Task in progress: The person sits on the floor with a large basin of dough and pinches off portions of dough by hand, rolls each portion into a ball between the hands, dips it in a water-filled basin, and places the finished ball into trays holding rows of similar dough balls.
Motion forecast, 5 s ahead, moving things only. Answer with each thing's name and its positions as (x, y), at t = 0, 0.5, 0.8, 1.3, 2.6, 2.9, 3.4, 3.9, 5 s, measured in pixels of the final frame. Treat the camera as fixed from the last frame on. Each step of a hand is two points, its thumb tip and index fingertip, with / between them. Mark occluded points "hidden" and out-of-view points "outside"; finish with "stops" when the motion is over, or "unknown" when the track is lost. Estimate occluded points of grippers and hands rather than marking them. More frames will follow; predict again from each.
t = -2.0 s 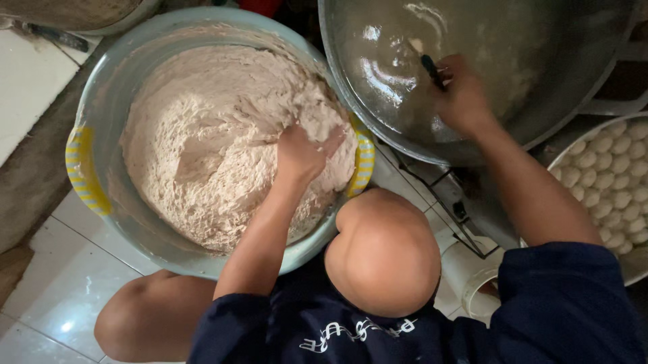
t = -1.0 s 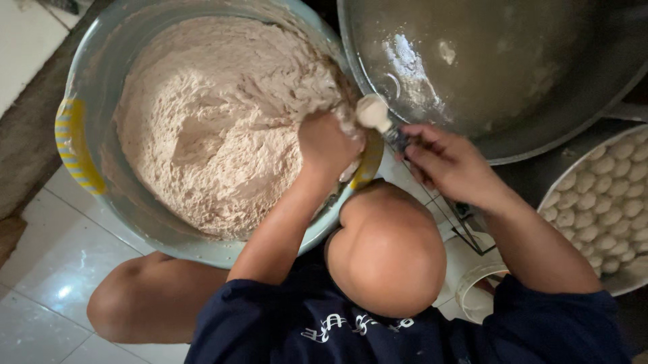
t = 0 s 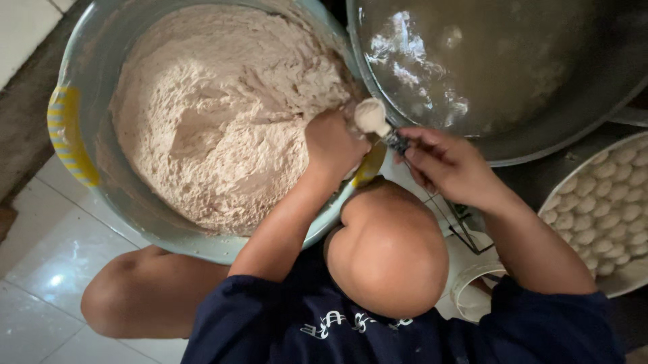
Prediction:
white scoop with black handle: (384, 129) (432, 89) (384, 124) (416, 61) (414, 5) outside (370, 101) (351, 114) (350, 113)
left hand: (366, 127)/(356, 117) (372, 117)/(354, 107) (373, 119)/(362, 110) (374, 124)/(345, 111) (268, 116)/(239, 131) (339, 112)/(311, 119) (350, 98)/(328, 73) (345, 108)/(331, 96) (346, 116)/(329, 106)
right hand: (412, 153)/(398, 135) (446, 121)/(443, 99) (407, 152)/(399, 126) (429, 85)/(428, 59) (413, 32)/(410, 3) (416, 7)/outside (401, 125)/(393, 108) (382, 141)/(371, 120) (381, 136)/(371, 116)

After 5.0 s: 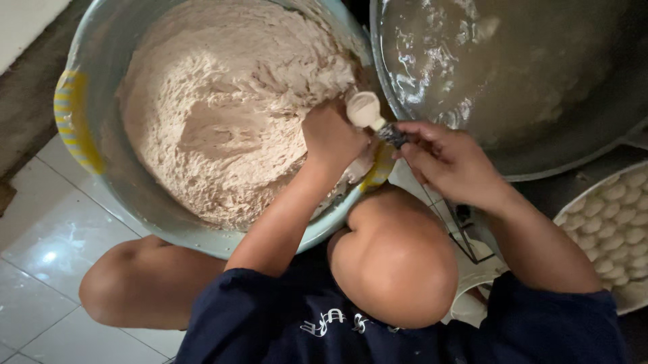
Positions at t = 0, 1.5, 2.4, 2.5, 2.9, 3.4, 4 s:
white scoop with black handle: (378, 122) (432, 62) (381, 130) (408, 106) (483, 51) (396, 132) (441, 105)
left hand: (371, 123)/(354, 111) (378, 120)/(353, 104) (363, 134)/(348, 117) (363, 145)/(350, 120) (376, 122)/(363, 126) (379, 126)/(369, 114) (382, 129)/(364, 115)
right hand: (409, 149)/(399, 126) (445, 92)/(447, 64) (406, 158)/(402, 137) (424, 136)/(423, 112) (487, 68)/(499, 41) (418, 163)/(413, 138) (461, 130)/(464, 104)

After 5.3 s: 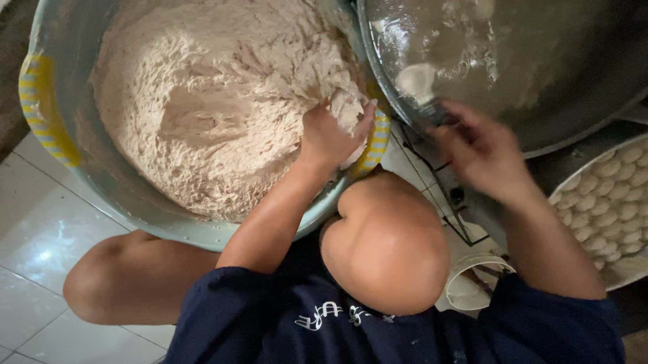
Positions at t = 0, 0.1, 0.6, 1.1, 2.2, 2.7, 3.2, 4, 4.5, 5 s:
white scoop with black handle: (425, 99) (398, 114) (394, 107) (475, 45) (379, 115) (418, 95) (373, 127) (390, 115) (401, 114) (413, 111)
left hand: (372, 106)/(363, 97) (372, 109)/(362, 95) (345, 86)/(332, 88) (364, 77)/(341, 72) (360, 113)/(350, 94) (364, 98)/(354, 101) (362, 120)/(351, 107) (370, 111)/(359, 110) (363, 121)/(348, 104) (367, 115)/(360, 110)
right hand: (444, 135)/(439, 105) (422, 150)/(416, 119) (416, 137)/(406, 110) (483, 73)/(496, 38) (406, 144)/(396, 120) (435, 125)/(430, 106) (398, 153)/(387, 131) (409, 146)/(404, 117) (419, 145)/(409, 131) (432, 142)/(429, 117)

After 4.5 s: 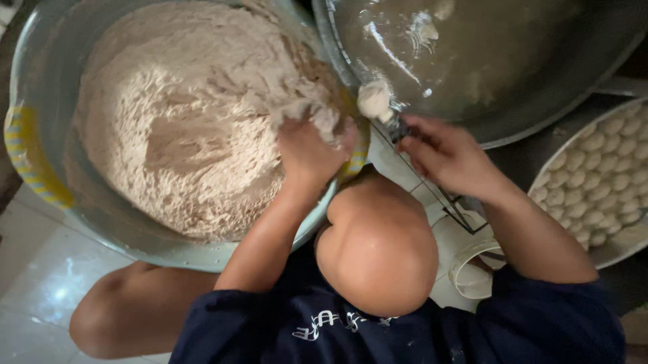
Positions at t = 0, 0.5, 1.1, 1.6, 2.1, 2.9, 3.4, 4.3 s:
white scoop with black handle: (387, 116) (399, 111) (374, 113) outside (391, 74) (396, 74) (357, 116) (375, 108)
left hand: (350, 127)/(333, 113) (353, 121)/(345, 118) (340, 130)/(316, 132) (337, 104)/(291, 105) (327, 99)/(316, 81) (336, 106)/(323, 102) (340, 113)/(332, 109) (338, 107)/(320, 96)
right hand: (409, 145)/(398, 132) (423, 140)/(416, 115) (398, 137)/(388, 114) (430, 5)/outside (412, 108)/(410, 93) (412, 106)/(406, 81) (383, 145)/(373, 116) (401, 139)/(393, 110)

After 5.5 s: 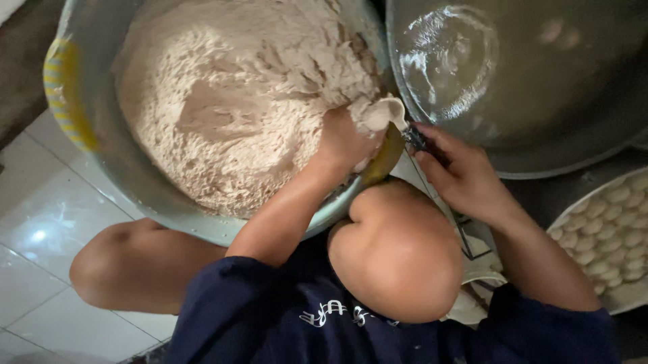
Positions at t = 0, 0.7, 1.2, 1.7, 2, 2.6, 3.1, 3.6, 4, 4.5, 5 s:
white scoop with black handle: (402, 125) outside outside (504, 31) (445, 76) (396, 114) (424, 97) (403, 102) (471, 51) (391, 134) (458, 48)
left hand: (386, 118)/(382, 108) outside/(189, 13) (363, 116)/(321, 109) (378, 83)/(340, 86) (384, 99)/(373, 91) (377, 118)/(357, 106) (383, 106)/(370, 100) (384, 115)/(372, 99) (386, 108)/(375, 99) (380, 124)/(376, 111) (387, 121)/(377, 107)
right hand: (423, 158)/(418, 129) outside outside (506, 54)/(523, 16) (454, 111)/(457, 86) (424, 144)/(417, 124) (447, 129)/(450, 104) (428, 138)/(426, 109) (472, 94)/(477, 67) (412, 167)/(411, 133) (471, 81)/(477, 50)

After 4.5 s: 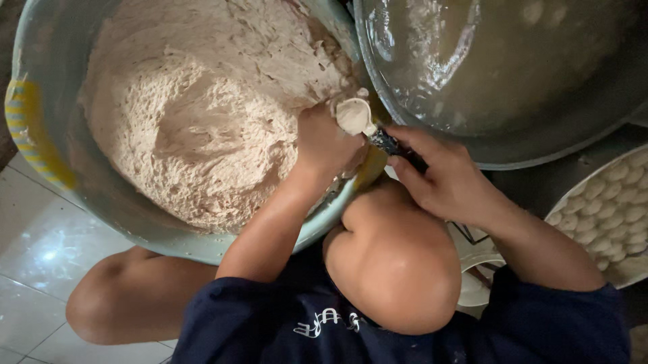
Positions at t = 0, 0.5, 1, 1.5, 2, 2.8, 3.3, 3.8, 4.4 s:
white scoop with black handle: (370, 128) (431, 31) (372, 126) (410, 53) (450, 9) (374, 135) (441, 72) (387, 131) (446, 94)
left hand: (361, 117)/(355, 104) (367, 115)/(355, 101) (363, 122)/(352, 106) (354, 121)/(322, 82) (363, 102)/(350, 99) (363, 131)/(344, 112) (356, 116)/(351, 108) (366, 128)/(358, 116) (365, 125)/(354, 111)
right hand: (394, 160)/(389, 126) (447, 64)/(450, 31) (398, 159)/(394, 124) (418, 92)/(419, 53) (450, 52)/(458, 21) (406, 162)/(392, 134) (456, 106)/(456, 79) (412, 165)/(405, 135) (456, 131)/(458, 101)

